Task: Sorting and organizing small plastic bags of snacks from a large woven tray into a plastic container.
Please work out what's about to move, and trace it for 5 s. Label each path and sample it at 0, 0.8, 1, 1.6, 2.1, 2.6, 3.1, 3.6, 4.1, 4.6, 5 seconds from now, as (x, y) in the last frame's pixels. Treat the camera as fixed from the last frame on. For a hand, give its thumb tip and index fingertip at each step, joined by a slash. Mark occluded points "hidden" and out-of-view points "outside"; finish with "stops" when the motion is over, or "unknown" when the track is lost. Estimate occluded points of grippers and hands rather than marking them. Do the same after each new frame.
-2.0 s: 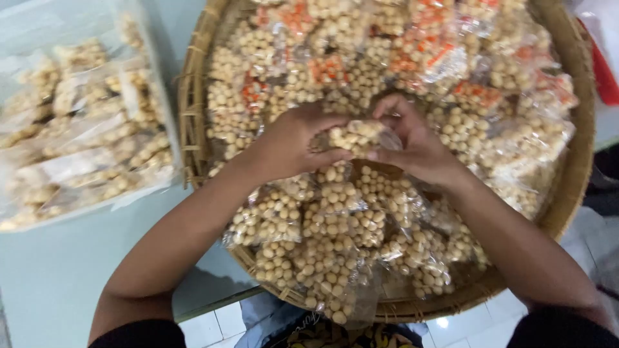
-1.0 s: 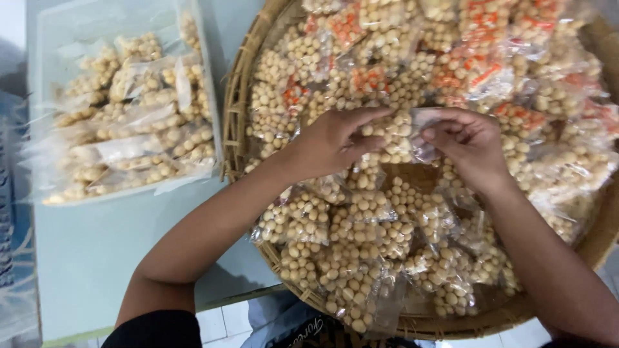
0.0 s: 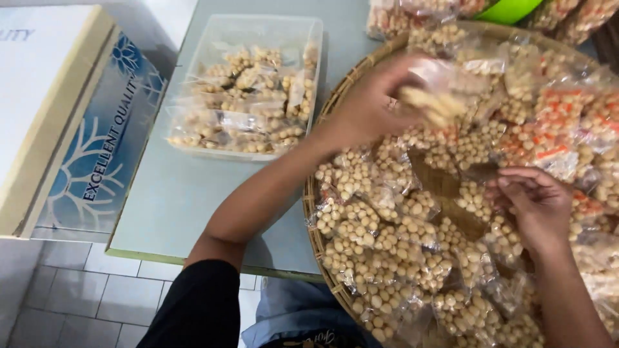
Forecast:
clear bag of beige snack balls: (432, 102) (293, 33) (307, 56) stops
orange-printed snack bag: (443, 131) (443, 131) (443, 131) (443, 131) (443, 131) (475, 171) (451, 183) (448, 184) (450, 173) (459, 173) outside
left hand: (431, 115)/(441, 68) (297, 25)/(283, 28) (315, 40)/(294, 47) (425, 140)/(442, 128) (416, 155)/(428, 150) (424, 176)/(459, 180) (441, 184)/(452, 166) (433, 175)/(456, 167) (442, 169)/(467, 151) (443, 161)/(463, 146) (408, 146)/(417, 118)
right hand: (503, 180)/(501, 173) (490, 182)/(487, 176) (489, 185)/(487, 177) (493, 185)/(493, 178) (480, 184)/(478, 177) (494, 185)/(493, 150) (459, 193)/(471, 188) (462, 188)/(469, 193) (471, 184)/(473, 173) (483, 184)/(494, 174) outside

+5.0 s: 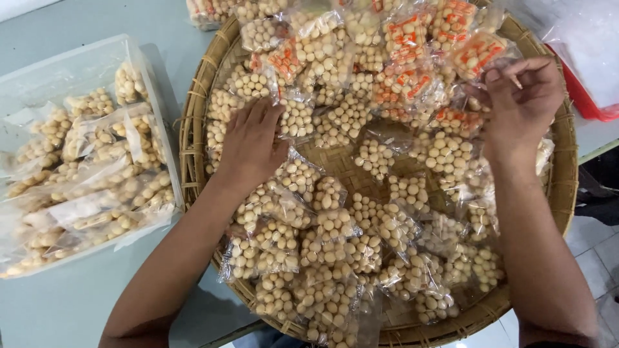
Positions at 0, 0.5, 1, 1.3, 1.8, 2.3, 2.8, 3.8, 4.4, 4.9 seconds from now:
orange-printed snack bag: (479, 55) (443, 75) (446, 85) stops
clear bag of beige snack balls: (296, 117) (296, 117) (296, 119) (313, 135) (340, 160) (329, 152) (335, 155) (336, 149) (339, 151) (332, 150)
left hand: (289, 141)/(282, 107) (287, 142)/(302, 130) (287, 135)/(283, 141) (290, 124)/(288, 122) (328, 168)/(327, 129) (320, 158)/(318, 135) (320, 146)/(313, 148) (303, 140)/(323, 141) (312, 146)/(311, 150) (327, 168)/(320, 126)
right hand: (495, 69)/(509, 71) (451, 88)/(449, 61) (452, 106)/(473, 44) (379, 153)/(386, 89) (354, 165)/(356, 154) (361, 152)/(356, 147) (364, 145)/(366, 139) (376, 143)/(360, 138) (365, 151)/(362, 144) (357, 155)/(359, 160)

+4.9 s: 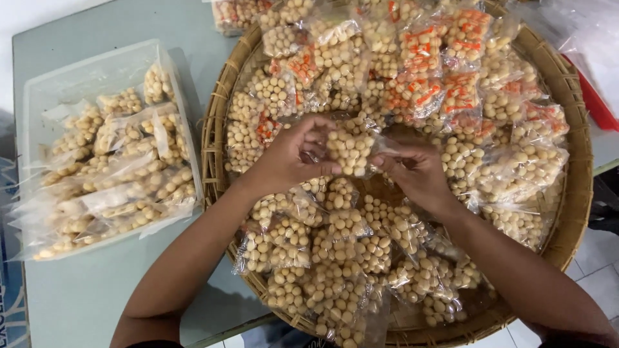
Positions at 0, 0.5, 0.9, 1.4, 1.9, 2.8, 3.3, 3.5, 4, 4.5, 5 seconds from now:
clear bag of beige snack balls: (350, 151) (351, 161) (349, 168) (352, 164) (273, 116) (131, 80) (140, 82) stops
clear bag of beige snack balls: hidden hidden hidden hidden hidden hidden hidden hidden (306, 99) (353, 162) (350, 146)
left hand: (343, 169)/(338, 129) (337, 170)/(346, 151) (350, 182)/(355, 142) (345, 175)/(346, 154) (267, 132)/(256, 105) (135, 81)/(116, 83) (186, 60)/(163, 41) (264, 106)/(261, 101) (297, 110)/(300, 92) (359, 172)/(356, 143) (347, 158)/(339, 142)
right hand: (373, 158)/(374, 163) (370, 170)/(370, 148) (369, 175)/(367, 160) (373, 165)/(371, 153) (395, 140)/(390, 137) (395, 139)/(387, 136) (396, 144)/(391, 140) (395, 143)/(390, 138) (392, 146)/(388, 141) (364, 180)/(369, 160) (380, 148)/(377, 149)

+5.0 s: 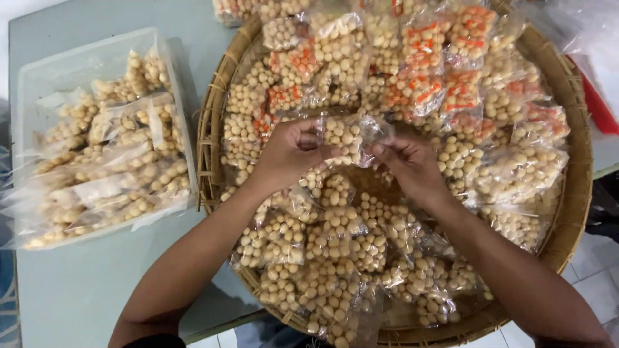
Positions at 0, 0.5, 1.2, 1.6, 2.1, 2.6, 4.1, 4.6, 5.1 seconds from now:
clear bag of beige snack balls: (345, 140) (357, 155) (355, 159) (348, 164) (476, 42) (469, 75) stops
orange-printed snack bag with shiny flap: (414, 92) (414, 92) (414, 92) (414, 92) (414, 92) (414, 92) (396, 109) (407, 115) (396, 105)
left hand: (341, 152)/(334, 137) (336, 154)/(341, 166) (337, 153)/(331, 130) (332, 155)/(329, 148) (275, 124)/(269, 103) (277, 124)/(269, 105) (276, 127)/(269, 110) stops
right hand: (376, 143)/(373, 145) (383, 148)/(377, 149) (375, 155)/(376, 157) (369, 171)/(372, 161) (490, 66)/(499, 38) (453, 80)/(475, 38) (396, 151)/(395, 118) (430, 127)/(417, 137) (476, 73)/(493, 50)

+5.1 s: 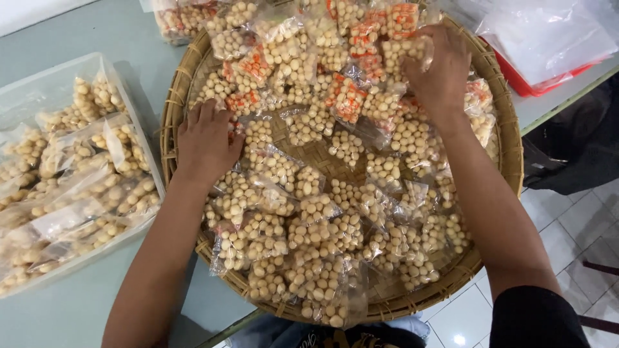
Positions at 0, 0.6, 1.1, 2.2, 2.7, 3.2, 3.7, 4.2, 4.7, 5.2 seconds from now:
clear bag of beige snack balls: (383, 104) (389, 84) (362, 121) (76, 75) (59, 110) (65, 109) (72, 107) stops
orange-printed snack bag: hidden hidden hidden hidden hidden (209, 105) (218, 111) (258, 112) (324, 134) (317, 142)
left hand: (241, 135)/(230, 115) (239, 140)/(230, 116) (257, 143)/(245, 113) (67, 76)/(55, 72) (22, 91)/(36, 99) (177, 87)/(165, 80) (220, 128)/(211, 120) (240, 125)/(239, 115) (298, 153)/(291, 149) (305, 150)/(306, 130)
right hand: (407, 59)/(416, 37) (390, 89)/(392, 76) (378, 116)/(367, 110) (367, 119)/(361, 114) (363, 125)/(357, 117) (362, 127)/(355, 120) (358, 129)/(353, 125) (352, 136)/(345, 128) (331, 150)/(340, 149) (328, 146)/(325, 135)

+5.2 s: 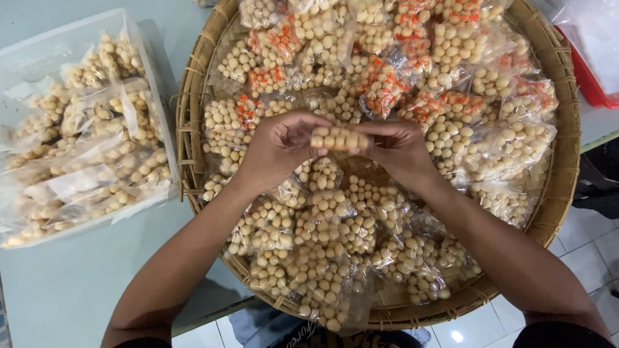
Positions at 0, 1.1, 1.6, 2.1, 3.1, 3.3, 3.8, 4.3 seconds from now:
orange-printed snack bag: (339, 140) (469, 7) (451, 9) stops
orange-printed snack bag: (222, 115) hidden hidden (264, 107) (331, 133) (336, 133) (334, 137) (338, 132)
left hand: (325, 146)/(330, 123) (267, 117)/(269, 92) (257, 132)/(240, 87) (282, 119)/(271, 99) (319, 153)/(324, 117) (329, 154)/(327, 118) (324, 146)/(324, 116) (326, 150)/(323, 107)
right hand: (352, 141)/(351, 128) (462, 38)/outside (429, 79)/(426, 44) (371, 132)/(361, 97) (345, 149)/(345, 101) (350, 144)/(352, 111) (352, 145)/(353, 105) (354, 134)/(347, 112)

